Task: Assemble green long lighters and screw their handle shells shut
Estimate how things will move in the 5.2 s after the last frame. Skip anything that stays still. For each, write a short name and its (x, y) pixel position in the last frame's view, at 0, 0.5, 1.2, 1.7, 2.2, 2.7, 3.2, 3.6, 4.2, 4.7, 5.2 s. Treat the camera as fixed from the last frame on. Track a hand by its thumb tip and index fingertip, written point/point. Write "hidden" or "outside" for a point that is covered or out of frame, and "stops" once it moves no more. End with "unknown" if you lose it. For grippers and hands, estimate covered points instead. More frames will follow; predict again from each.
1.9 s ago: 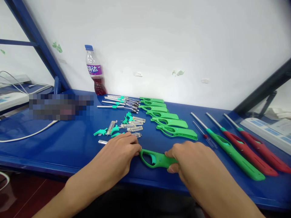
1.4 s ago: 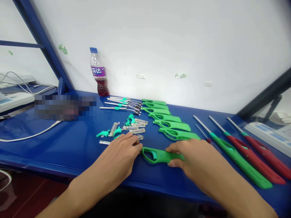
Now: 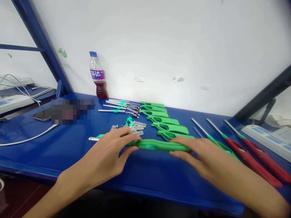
green long lighter: (145, 144) (143, 148) (138, 152) (138, 152) (136, 144) (135, 148) (141, 139) (139, 144) (135, 145) (130, 145) (135, 142)
left hand: (135, 145)/(142, 142) (137, 147)/(138, 154) (144, 158)/(149, 142) (143, 154)/(150, 143) (134, 142)/(142, 143) (138, 148)/(144, 148) (123, 137)/(128, 142) (113, 144)/(125, 146) (107, 144)/(121, 145) (107, 144)/(117, 151) (119, 141)/(130, 132)
right hand: (172, 151)/(168, 146) (169, 152)/(165, 151) (159, 154)/(157, 159) (156, 148)/(147, 148) (156, 149)/(150, 141) (152, 153)/(144, 149) (167, 144)/(159, 137) (166, 151)/(163, 140) (160, 144)/(159, 138) (153, 150)/(150, 140) (158, 129)/(153, 136)

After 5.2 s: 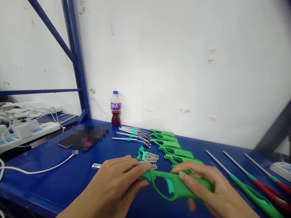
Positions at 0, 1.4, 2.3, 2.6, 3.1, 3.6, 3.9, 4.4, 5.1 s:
green long lighter: (157, 179) (164, 195) (153, 195) (152, 195) (150, 198) (150, 199) stops
small screwdriver with purple and red handle: (215, 166) (215, 166) (227, 177) (232, 184) (229, 165) (182, 172) (187, 169) stops
left hand: (145, 177)/(153, 168) (147, 199)/(157, 201) (168, 205)/(174, 194) (163, 201)/(175, 195) (161, 208)/(173, 202) (163, 192)/(169, 188) (152, 175)/(159, 176) (144, 177)/(155, 182) (141, 173)/(145, 181)
right hand: (179, 167)/(171, 172) (184, 202)/(181, 195) (222, 174)/(219, 175) (226, 180)/(228, 184) (225, 164)/(226, 167) (172, 171)/(182, 182) (177, 165)/(187, 179) stops

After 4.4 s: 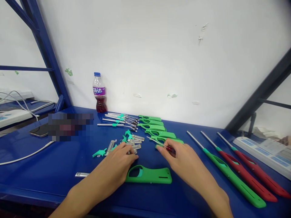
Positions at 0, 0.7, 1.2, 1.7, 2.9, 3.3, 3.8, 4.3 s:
small screwdriver with purple and red handle: (166, 148) (166, 148) (166, 146) (170, 144) (170, 149) (195, 148) (188, 153) (187, 157)
left hand: (128, 158)/(138, 161) (126, 155)/(129, 162) (127, 153)/(130, 158) (132, 152)/(136, 157) (141, 163)/(145, 168) (170, 167)/(174, 170) (166, 170)/(169, 175) (165, 174)/(171, 170)
right hand: (158, 146)/(168, 156) (158, 146)/(167, 156) (160, 144)/(165, 148) (169, 137)/(166, 142) (167, 144)/(161, 138) (192, 143)/(195, 129) (179, 153)/(181, 149) (181, 148)/(173, 146)

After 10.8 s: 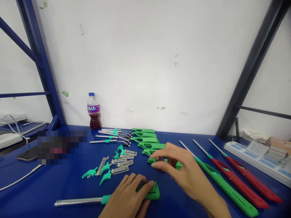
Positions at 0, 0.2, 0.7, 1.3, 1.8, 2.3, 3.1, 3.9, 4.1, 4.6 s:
right hand: (153, 160)/(149, 160) (158, 158)/(147, 151) (156, 158)/(151, 160) (156, 159)/(149, 156) (157, 160)/(148, 152) (160, 159)/(151, 155) (161, 157)/(156, 156) (158, 159)/(149, 156) (158, 162)/(150, 159) (158, 160)/(149, 157)

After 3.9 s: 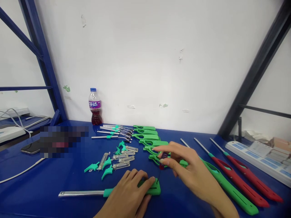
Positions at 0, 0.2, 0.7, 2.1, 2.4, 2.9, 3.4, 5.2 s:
green long lighter: (112, 192) (112, 192) (112, 192) (112, 192) (112, 192) (113, 193) (113, 192) (194, 156)
small screwdriver with purple and red handle: (161, 166) (162, 166) (162, 166) (158, 156) (155, 162) (153, 172) (154, 173) (155, 173)
left hand: (144, 193)/(156, 181) (144, 194)/(156, 181) (143, 193)/(156, 181) (143, 193)/(156, 180) (144, 194)/(156, 181) (144, 194)/(157, 180) (145, 193)/(154, 182) (121, 153)/(124, 152)
right hand: (161, 156)/(151, 152) (161, 158)/(152, 156) (161, 157)/(152, 153) (159, 152)/(157, 152) (158, 160)/(157, 163) (157, 171)/(156, 172) (156, 177)/(154, 178) (206, 164)/(225, 187)

